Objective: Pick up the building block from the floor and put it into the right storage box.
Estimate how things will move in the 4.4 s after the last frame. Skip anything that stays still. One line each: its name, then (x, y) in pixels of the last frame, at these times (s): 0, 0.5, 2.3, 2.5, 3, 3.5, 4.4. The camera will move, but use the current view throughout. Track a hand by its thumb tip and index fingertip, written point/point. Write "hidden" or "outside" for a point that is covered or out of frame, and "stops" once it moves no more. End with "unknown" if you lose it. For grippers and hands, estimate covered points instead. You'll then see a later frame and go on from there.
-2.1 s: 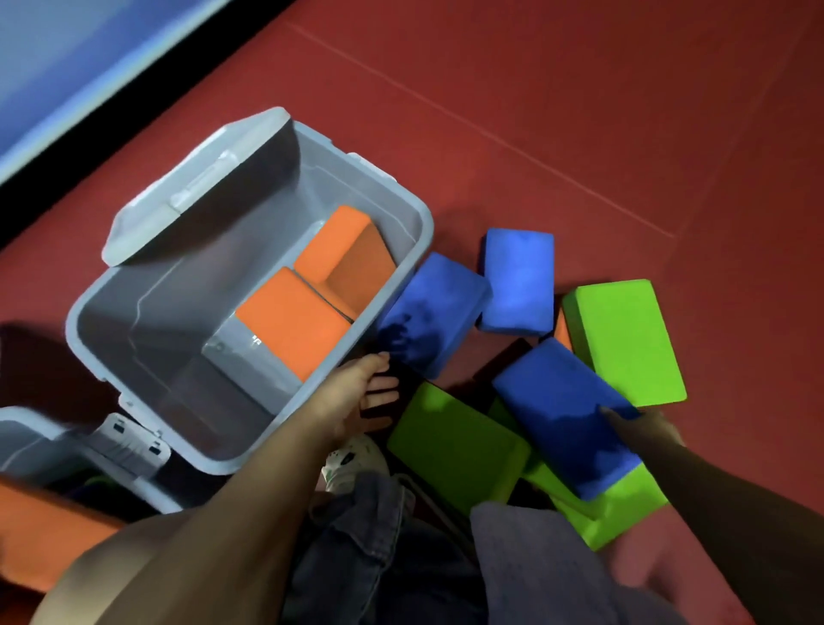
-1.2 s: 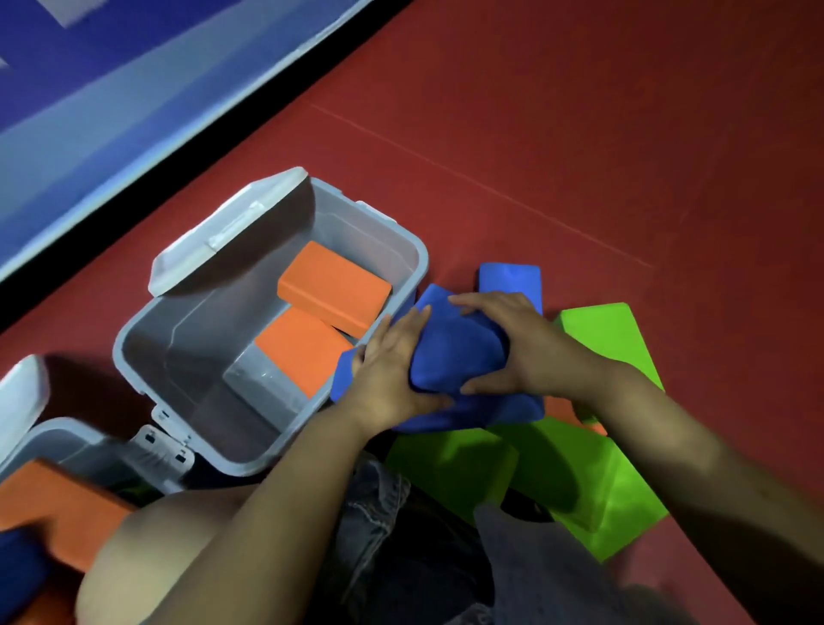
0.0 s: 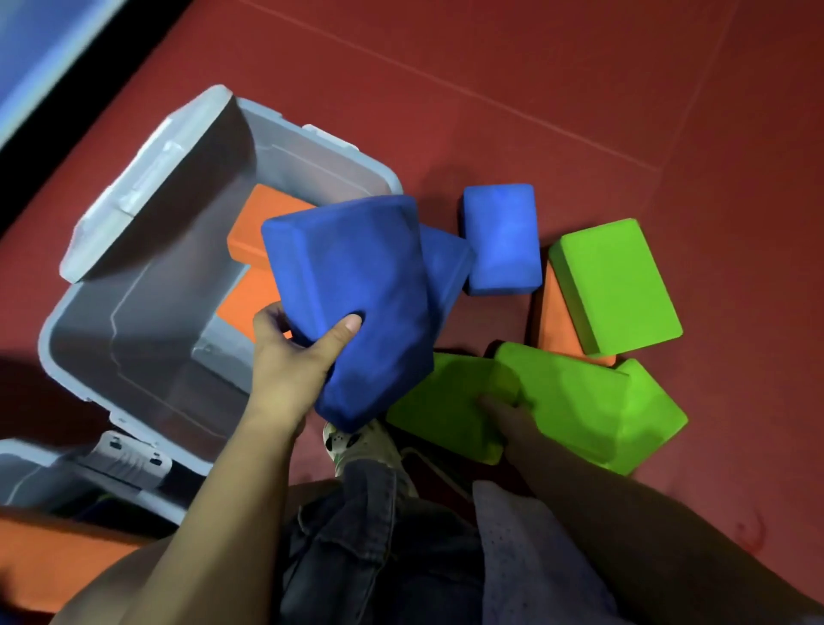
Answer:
blue foam block: (354, 307) (282, 277) (252, 374) stops
green foam block: (453, 403) (481, 351) (221, 314) stops
blue foam block: (444, 268) (444, 268) (444, 268) (419, 272) (440, 350) (455, 385) (399, 362)
left hand: (358, 317)/(303, 305) (261, 320)/(220, 340) (333, 285)/(352, 288) (335, 289)/(353, 292) (407, 347)/(391, 308) (444, 407)/(419, 323) (407, 361)/(359, 319)
right hand: (469, 402)/(490, 403) (517, 361)/(525, 342) (403, 321)/(423, 333) (400, 315)/(423, 326) (446, 350)/(493, 298) (464, 371)/(464, 282) (557, 397)/(534, 415)

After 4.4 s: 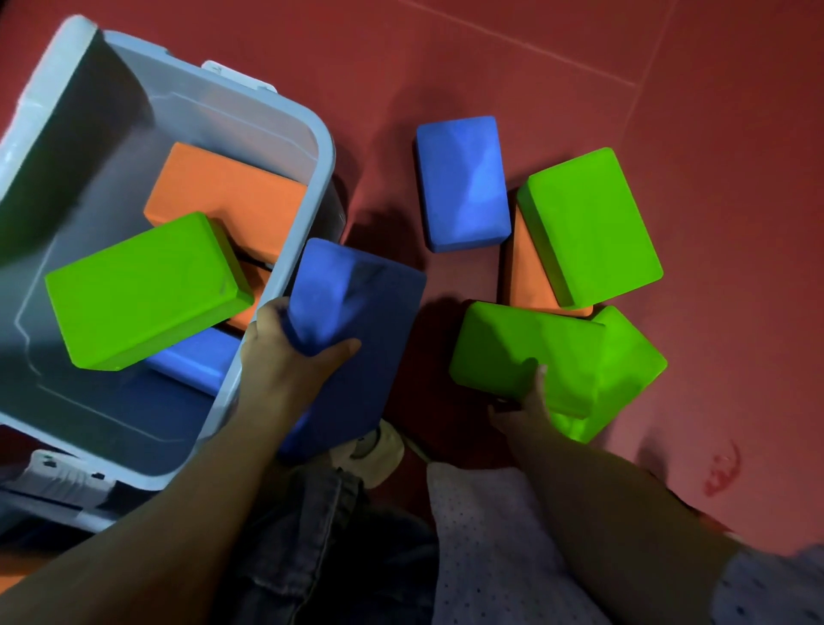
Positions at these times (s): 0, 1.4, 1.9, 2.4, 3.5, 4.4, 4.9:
blue foam block: (350, 341) (173, 321) (178, 229) stops
green foam block: (528, 354) (191, 214) (243, 168) stops
green foam block: (590, 227) (590, 227) (590, 227) (590, 227) (563, 178) (458, 255) (433, 267)
orange foam block: (530, 268) (530, 268) (530, 268) (530, 268) (530, 268) (556, 246) (557, 237)
left hand: (352, 344)/(293, 301) (25, 364)/(70, 367) (118, 312)/(134, 313) (392, 241)/(422, 248) (452, 253)/(432, 253) (462, 292)/(415, 248) (439, 288)/(393, 268)
right hand: (530, 358)/(506, 379) (160, 284)/(127, 187) (292, 291)/(290, 235) (579, 297)/(583, 312) (563, 263)/(535, 272) (543, 281)/(528, 291) (547, 266)/(528, 284)

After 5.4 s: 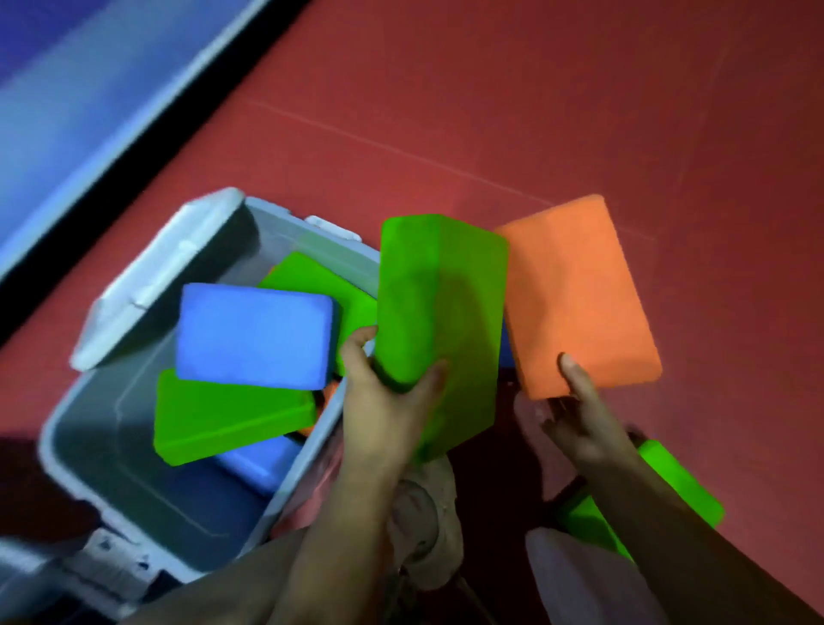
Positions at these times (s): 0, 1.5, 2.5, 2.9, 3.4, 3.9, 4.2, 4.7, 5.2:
green foam block: (440, 329) (119, 508) stops
orange foam block: (579, 296) (220, 432) stops
green foam block: (657, 496) (657, 496) (623, 482) (559, 422) (493, 355) (450, 330) (439, 335) (404, 294) (222, 300)
blue foam block: (499, 304) (499, 304) (499, 304) (499, 304) (499, 304) (494, 297) (490, 297) (509, 276) (256, 255)
left hand: (451, 364)/(391, 336) (313, 368)/(333, 377) (501, 414)/(518, 420) (491, 409)/(501, 410) (473, 369)/(437, 368) (458, 365)/(425, 328) (454, 368)/(419, 332) (426, 336)/(379, 287) (202, 346)/(180, 330)
right hand: (564, 353)/(551, 358) (340, 445)/(343, 405) (605, 492)/(621, 518) (563, 446)/(601, 457) (526, 384)/(504, 385) (497, 333)/(501, 348) (487, 334)/(493, 348) (488, 315)/(544, 312) (316, 320)/(321, 256)

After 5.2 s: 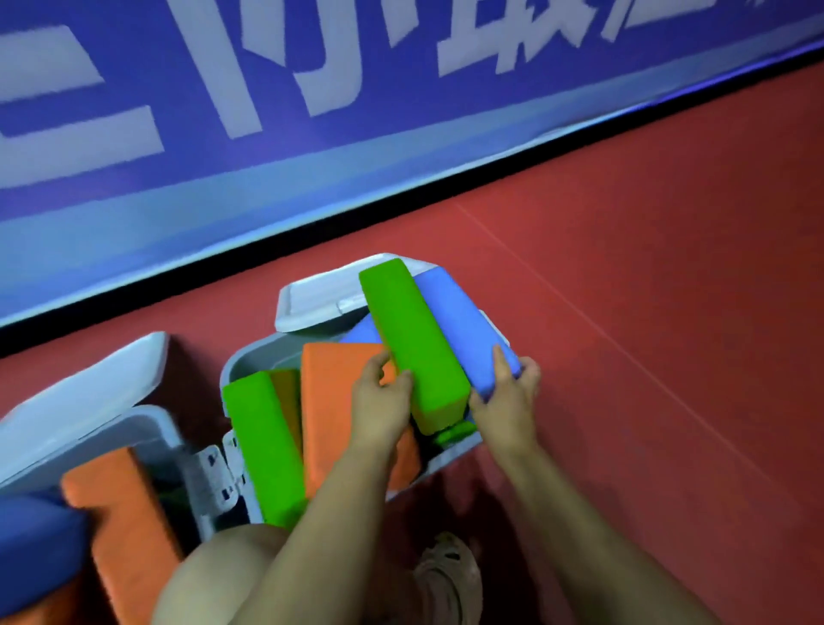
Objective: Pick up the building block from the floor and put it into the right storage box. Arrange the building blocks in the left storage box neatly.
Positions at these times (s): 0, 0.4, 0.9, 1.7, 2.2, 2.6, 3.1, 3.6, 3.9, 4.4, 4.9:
blue foam block: (466, 329) (456, 350) (429, 624) (429, 624) (429, 624) (429, 624) (429, 624) (429, 624) (429, 624) (585, 303) (580, 313)
gray plastic storage box: (103, 515) (103, 515) (103, 515) outside outside outside (96, 518) stops
left hand: (411, 369)/(398, 350) (317, 380)/(308, 360) outside outside outside outside (100, 520)/(145, 512) (482, 319)/(494, 327) (555, 313)/(563, 318) (563, 315)/(569, 327) (562, 312)/(567, 324)
right hand: (470, 393)/(498, 349) (478, 349)/(487, 352) outside/(27, 441) outside outside outside (203, 515)/(214, 495) (580, 342)/(588, 352) (615, 368)/(615, 389) (591, 363)/(586, 378) (582, 366)/(582, 382)

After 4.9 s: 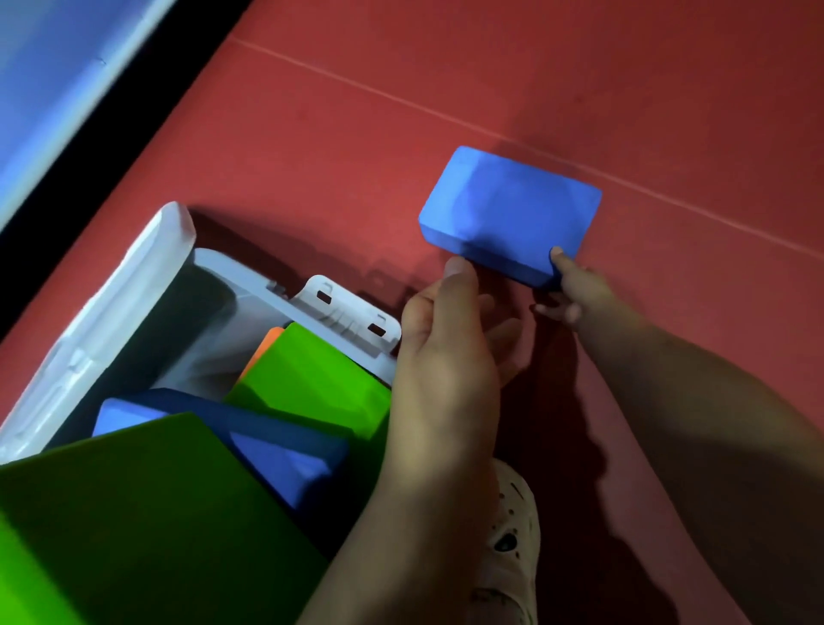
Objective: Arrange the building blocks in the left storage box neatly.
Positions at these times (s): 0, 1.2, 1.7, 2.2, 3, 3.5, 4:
blue foam block: (510, 215) (82, 497) (253, 318) (253, 318) (253, 318) (253, 318) hidden
right hand: (546, 248)/(555, 267) (197, 594)/(210, 467) outside unknown

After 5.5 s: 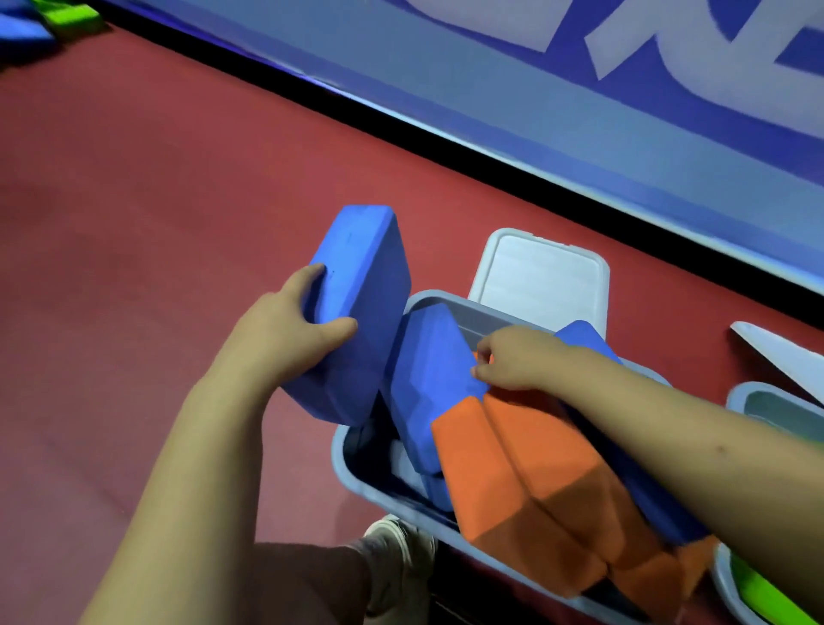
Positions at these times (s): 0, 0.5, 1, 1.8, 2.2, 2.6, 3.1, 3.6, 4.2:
blue foam block: (350, 313) (324, 342) (348, 339) (351, 374) (345, 372) (345, 379) (354, 351) (345, 387) (353, 444)
blue foam block: (431, 376) (429, 393) (447, 357) (460, 303) (433, 302) (425, 326) (412, 335) (416, 335) (417, 330)
left hand: (347, 315)/(324, 253) (315, 309)/(293, 264) (342, 309)/(327, 263) (351, 324)/(333, 290) (345, 321)/(327, 289) (348, 326)/(332, 293) (351, 311)/(337, 269) (358, 352)/(340, 311) (360, 408)/(349, 355)
right hand: (475, 363)/(488, 368) (386, 358)/(385, 314) (429, 344)/(434, 299) (452, 261)/(510, 219) (446, 252)/(475, 258) (424, 281)/(469, 283) (412, 336)/(448, 303) (416, 357)/(435, 318) (477, 400)/(473, 356)

